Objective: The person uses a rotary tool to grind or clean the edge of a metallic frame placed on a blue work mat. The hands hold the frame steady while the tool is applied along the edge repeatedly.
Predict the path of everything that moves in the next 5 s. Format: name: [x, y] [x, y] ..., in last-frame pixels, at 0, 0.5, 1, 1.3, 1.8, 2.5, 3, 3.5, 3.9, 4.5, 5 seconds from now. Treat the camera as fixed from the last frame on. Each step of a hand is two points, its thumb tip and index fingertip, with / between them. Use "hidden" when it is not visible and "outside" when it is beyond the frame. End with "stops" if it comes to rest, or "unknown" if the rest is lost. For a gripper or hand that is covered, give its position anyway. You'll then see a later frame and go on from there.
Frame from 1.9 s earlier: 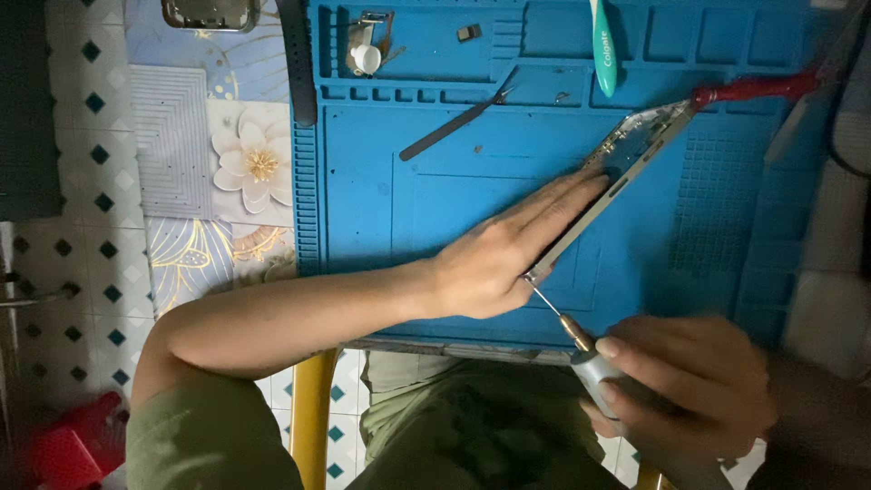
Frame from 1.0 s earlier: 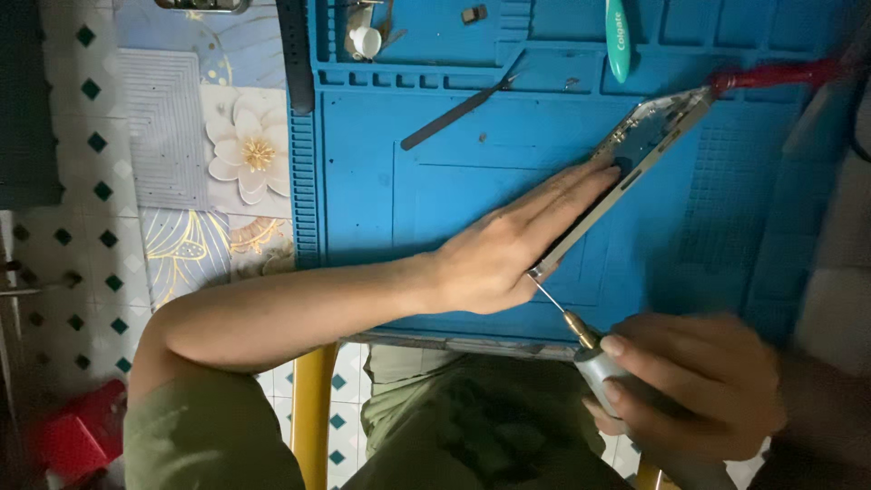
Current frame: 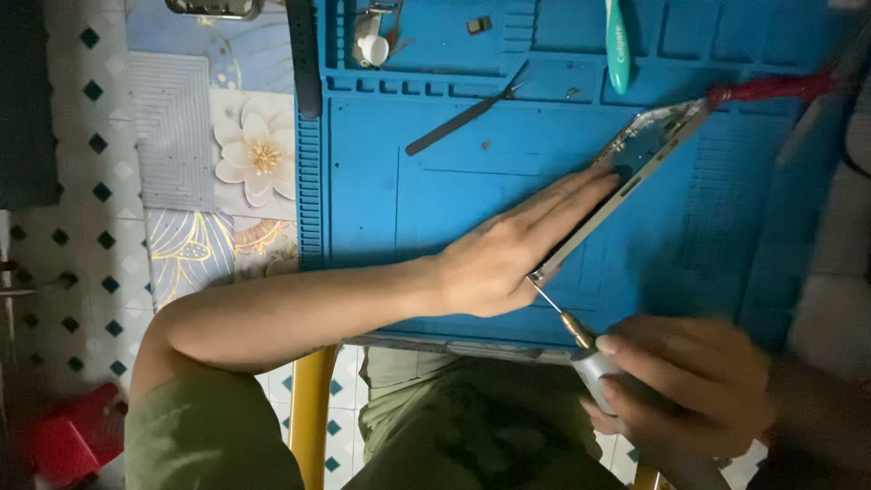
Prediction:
silver metal phone frame: [623, 182] [622, 180] [607, 157] stops
left hand: [581, 264]/[607, 179] [574, 245]/[606, 179] [569, 237]/[594, 163] [567, 251]/[594, 165] [567, 248]/[591, 163] [568, 241]/[596, 162] [566, 241]/[593, 164] [566, 238]/[595, 162] stops

